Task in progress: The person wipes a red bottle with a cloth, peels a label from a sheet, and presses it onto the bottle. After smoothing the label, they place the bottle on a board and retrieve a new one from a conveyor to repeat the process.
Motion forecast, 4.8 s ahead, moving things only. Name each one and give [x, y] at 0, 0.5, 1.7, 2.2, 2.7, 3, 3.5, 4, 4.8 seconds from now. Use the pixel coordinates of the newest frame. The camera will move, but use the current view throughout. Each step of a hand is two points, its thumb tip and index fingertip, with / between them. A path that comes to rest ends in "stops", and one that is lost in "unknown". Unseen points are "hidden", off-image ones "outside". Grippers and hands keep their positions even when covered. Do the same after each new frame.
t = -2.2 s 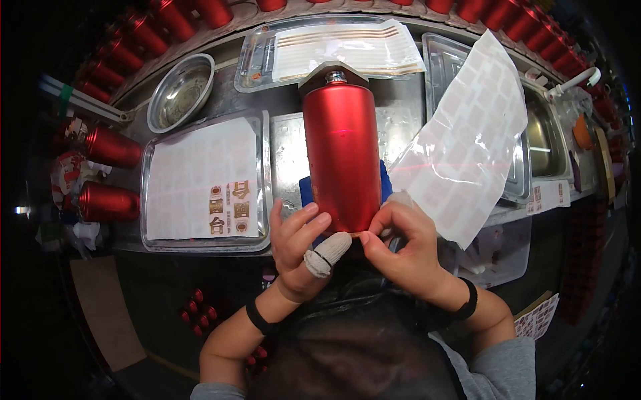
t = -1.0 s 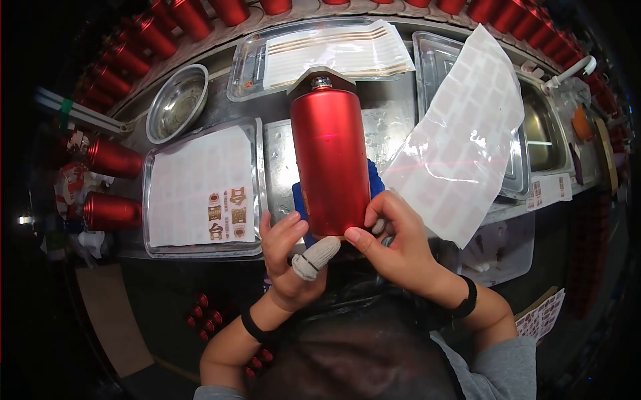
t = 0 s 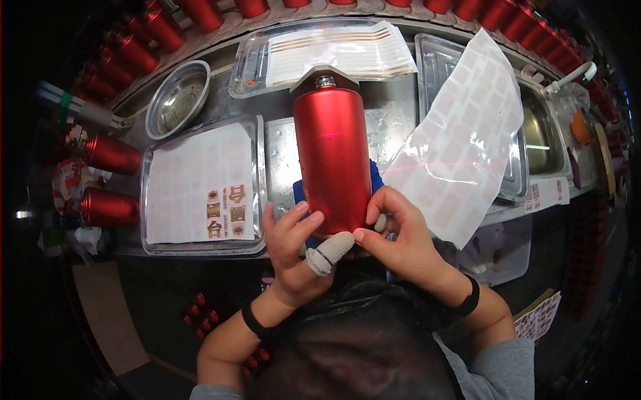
red bottle: [334, 158] [329, 157] [314, 162] [326, 160] [339, 159] [343, 161] [348, 158] [344, 160] [334, 158]
small gold label: [560, 190] [560, 190] [560, 190] [560, 190] [560, 190] [560, 190] hidden hidden [545, 139]
left hand: [334, 244]/[344, 237] [336, 245]/[338, 214] [333, 232]/[291, 181] [339, 234]/[304, 174] [359, 243]/[306, 173] [362, 242]/[308, 170] [370, 239]/[310, 170] [368, 240]/[306, 171] [354, 239]/[290, 165]
right hand: [357, 234]/[374, 224] [383, 253]/[374, 244] [344, 257]/[324, 252] [365, 254]/[358, 248] [393, 238]/[385, 226] [531, 195]/[535, 185] [537, 184]/[540, 180] [543, 174]/[545, 172] [547, 136]/[549, 140]

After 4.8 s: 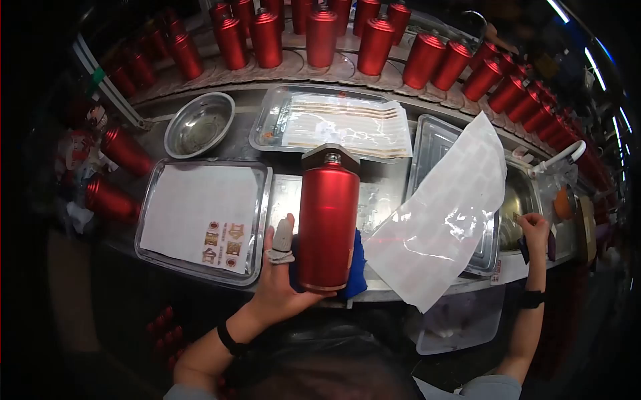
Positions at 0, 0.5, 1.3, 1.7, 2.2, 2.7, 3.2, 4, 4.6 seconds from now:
red bottle: [327, 225] [324, 225] [321, 219] [322, 219] [321, 219] [320, 219] stops
small gold label: [519, 220] [329, 246] [324, 212] stops
dark blue squeegee: hidden hidden hidden hidden hidden hidden hidden [395, 214] [318, 215]
left hand: [331, 291]/[293, 224] [322, 290]/[290, 218] [316, 228]/[297, 187] [317, 224]/[300, 187] [316, 224]/[299, 188] [314, 215]/[302, 186] [296, 218]/[292, 193] [314, 233]/[295, 193] [305, 229]/[292, 196]
right hand: [520, 218]/[522, 221] [341, 242]/[347, 239] [335, 215]/[355, 199] [329, 220]/[355, 201] [329, 219]/[354, 201] [332, 214]/[354, 199] [343, 209]/[359, 201] [401, 192]/[396, 194] [335, 229]/[325, 224]

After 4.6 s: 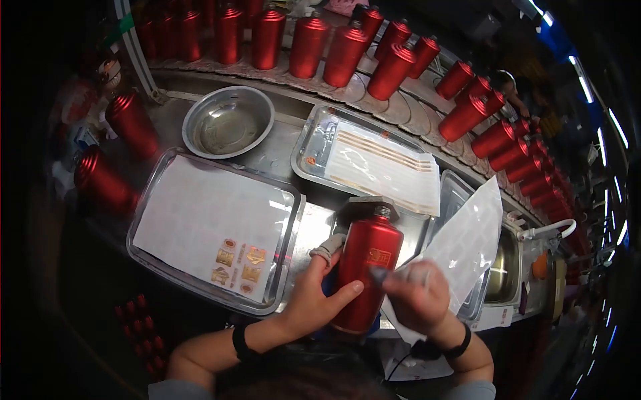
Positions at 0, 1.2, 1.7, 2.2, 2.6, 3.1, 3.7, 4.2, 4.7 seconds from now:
red bottle: [367, 272] [370, 276] [370, 275] [369, 285] [372, 284] [368, 287] [368, 278] [204, 377] [157, 390]
dark blue squeegee: [380, 276] [407, 269] [398, 297] [391, 253] [406, 271] [408, 288] hidden hidden hidden
left hand: [358, 283]/[340, 241] [377, 279]/[387, 247] [362, 296]/[365, 260] [342, 310]/[347, 280] [346, 312]/[352, 281] [353, 265]/[353, 243] [380, 208]/[368, 198] [135, 341]/[143, 314] [157, 392]/[154, 394]
right hand: [391, 289]/[391, 288] [401, 281]/[405, 275] [391, 297]/[403, 288] [389, 262]/[396, 259] [401, 287]/[402, 281] [410, 282]/[419, 264] [342, 335]/[385, 299] [280, 385]/[265, 369] [184, 350]/[131, 300]

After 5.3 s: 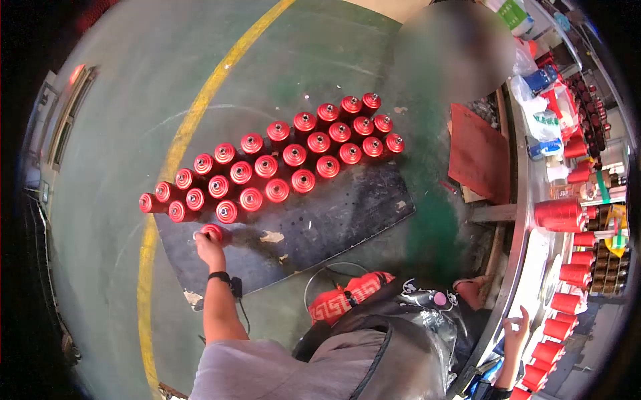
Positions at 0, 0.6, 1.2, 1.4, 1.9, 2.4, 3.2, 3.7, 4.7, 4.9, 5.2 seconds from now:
red bottle: [214, 235] [209, 224] [283, 178] hidden hidden hidden hidden hidden hidden hidden hidden
left hand: [211, 230]/[206, 236] [202, 220]/[199, 227] [278, 173]/[272, 173] [478, 208]/[477, 195] [489, 391]/[494, 392] [483, 391]/[487, 391] [473, 399]/outside outside outside stops
right hand: [507, 323]/[523, 306] [511, 344]/[529, 327] [501, 385]/[511, 377] [489, 399]/[495, 395] outside outside outside outside stops

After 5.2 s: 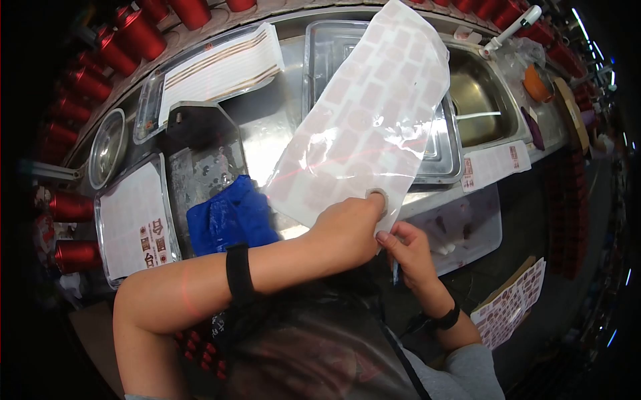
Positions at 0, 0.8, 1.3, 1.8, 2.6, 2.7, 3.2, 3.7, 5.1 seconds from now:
dark blue squeegee: [395, 270] [458, 112] [488, 99] [516, 88] [487, 250] [484, 257] hidden hidden [250, 185]
white cover paper: [367, 125] [402, 48] [406, 45] [484, 21] [491, 246] [468, 245] hidden hidden hidden
sheet of gold labels: hidden [371, 109] [371, 109] [371, 109] [371, 109] [371, 109] [364, 117] [346, 113] [366, 88]
left hand: [373, 234]/[368, 216] [319, 78]/[308, 25] [135, 215]/[122, 191] [126, 215]/[118, 198] [135, 224]/[128, 204] [131, 228]/[123, 208] [91, 262]/[85, 260] [64, 247]/[57, 259] [54, 252]/[47, 267]
right hand: [379, 236]/[377, 238] [446, 55]/[441, 64] [405, 92]/[415, 73] [536, 52]/[536, 44] [499, 270]/[499, 271] [493, 248]/[494, 250] [423, 127]/[426, 110] [329, 127]/[330, 115] [255, 217]/[243, 157]

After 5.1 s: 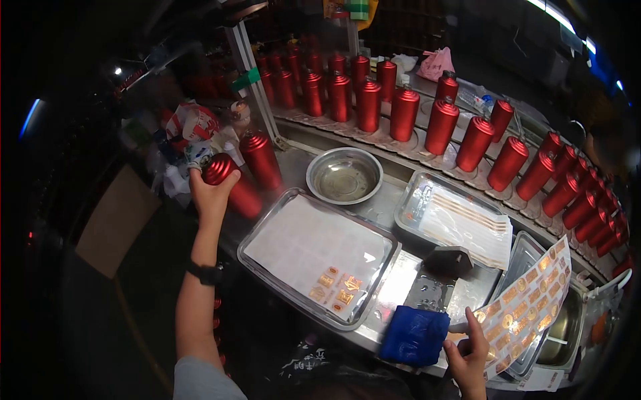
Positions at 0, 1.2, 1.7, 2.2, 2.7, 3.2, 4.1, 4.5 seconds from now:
red bottle: [261, 161] [290, 174] [446, 312] [444, 323] [445, 313] [453, 315] stops
red bottle: [231, 185] [244, 205] stops
red bottle: hidden [520, 144] [520, 144] [520, 144] [520, 144] [520, 144] [456, 120] [422, 114]
dark blue squeegee: [458, 328] [477, 324] hidden hidden hidden hidden hidden hidden
left hand: [236, 172]/[209, 162] [312, 164]/[282, 138] [479, 276]/[462, 264] [481, 307]/[460, 283] [481, 299]/[461, 273] [423, 164]/[408, 158] [433, 93]/[419, 90] [366, 72]/[359, 76]
right hand: [443, 346]/[468, 311] [463, 339]/[483, 308] [450, 361]/[476, 312] [443, 367]/[481, 323] [441, 357]/[480, 312] [491, 338]/[503, 312] [498, 323]/[504, 306] [497, 326]/[503, 310]

